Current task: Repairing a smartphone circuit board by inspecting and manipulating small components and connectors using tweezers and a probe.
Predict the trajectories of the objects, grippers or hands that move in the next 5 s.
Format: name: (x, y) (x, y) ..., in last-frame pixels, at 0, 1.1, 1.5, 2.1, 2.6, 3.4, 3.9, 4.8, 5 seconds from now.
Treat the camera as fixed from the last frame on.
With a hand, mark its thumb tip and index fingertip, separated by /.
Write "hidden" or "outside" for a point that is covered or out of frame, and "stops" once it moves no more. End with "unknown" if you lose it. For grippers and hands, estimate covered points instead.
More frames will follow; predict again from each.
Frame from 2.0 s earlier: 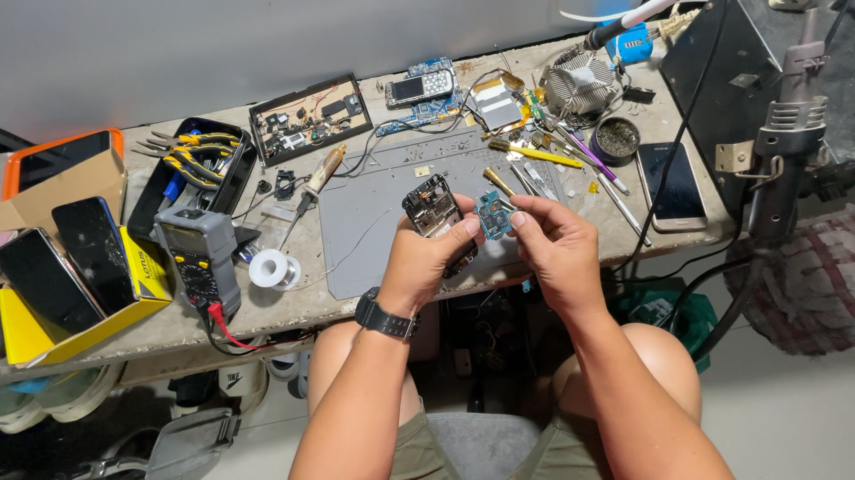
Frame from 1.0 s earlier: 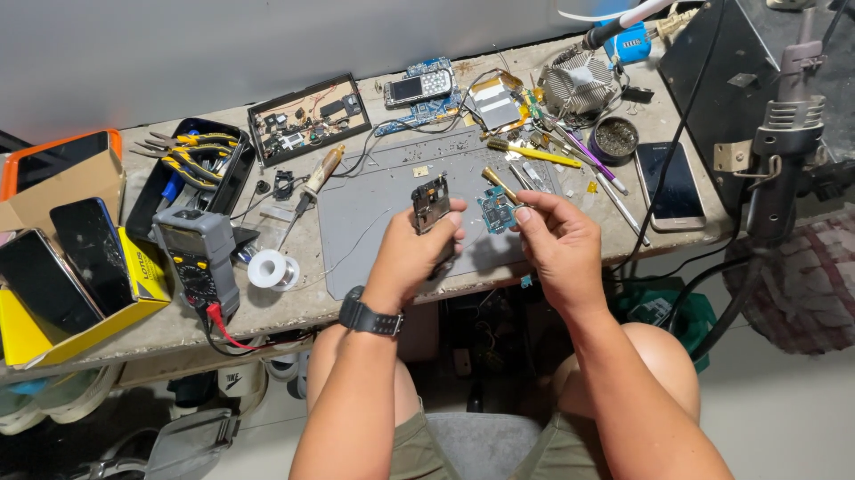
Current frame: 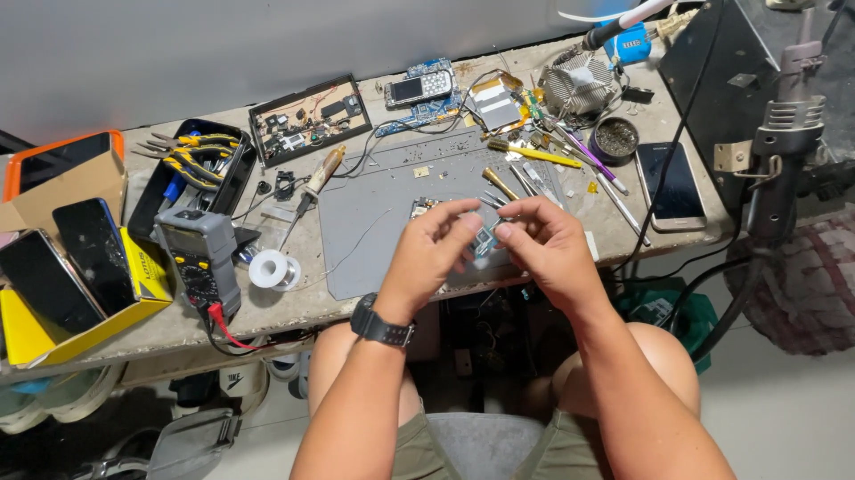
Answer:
blue L-shaped circuit board: (484, 236) (471, 224) (472, 226) (473, 225) (467, 220) (471, 223) (465, 218) (464, 219) (481, 213)
left hand: (476, 221)/(476, 205) (480, 234)/(478, 214) (481, 234)/(480, 218) (482, 232)/(480, 216) (477, 225)/(474, 208) (479, 230)/(481, 213) (476, 222)/(469, 206) (464, 207)/(454, 215) (468, 210)/(465, 210)
right hand: (502, 226)/(503, 211) (507, 228)/(499, 229) (508, 229)/(501, 229) (511, 227)/(502, 225) (500, 235)/(492, 234) (502, 236)/(496, 236) (506, 229)/(494, 227) (490, 234)/(492, 214) (507, 224)/(508, 205)

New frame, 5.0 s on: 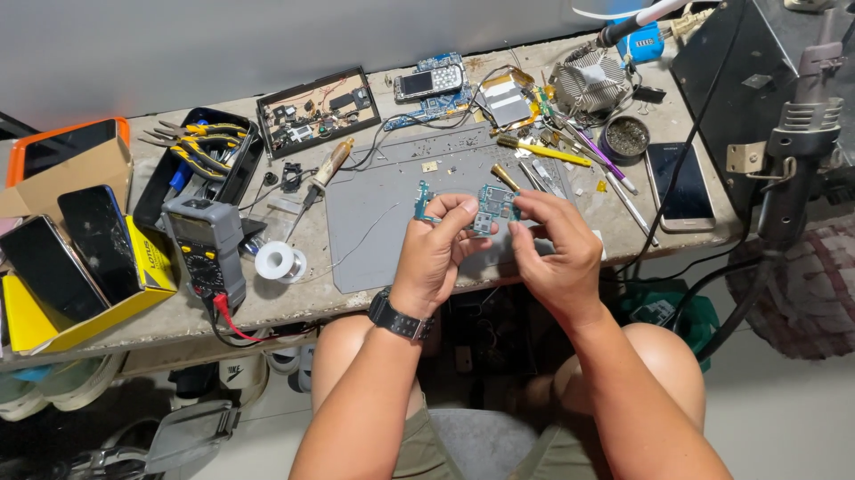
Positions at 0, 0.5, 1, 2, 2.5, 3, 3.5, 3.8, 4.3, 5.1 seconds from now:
blue L-shaped circuit board: (489, 208) (483, 198) (492, 198) (490, 200) (490, 200) (477, 192) (373, 161) (378, 161) (375, 161) (382, 215)
left hand: (476, 205)/(473, 204) (478, 205)/(469, 202) (482, 208)/(472, 219) (478, 211)/(467, 223) (477, 211)/(466, 222) (461, 204)/(449, 215) (370, 176)/(363, 192) (373, 174)/(367, 190) (367, 172)/(362, 175) (353, 214)/(351, 207)
right hand: (516, 220)/(518, 201) (498, 226)/(497, 219) (501, 225)/(496, 219) (495, 228)/(491, 221) (495, 228)/(490, 223) (489, 226)/(484, 221) (445, 276)/(437, 260) (438, 291)/(435, 262) (439, 281)/(440, 272) (461, 255)/(463, 242)

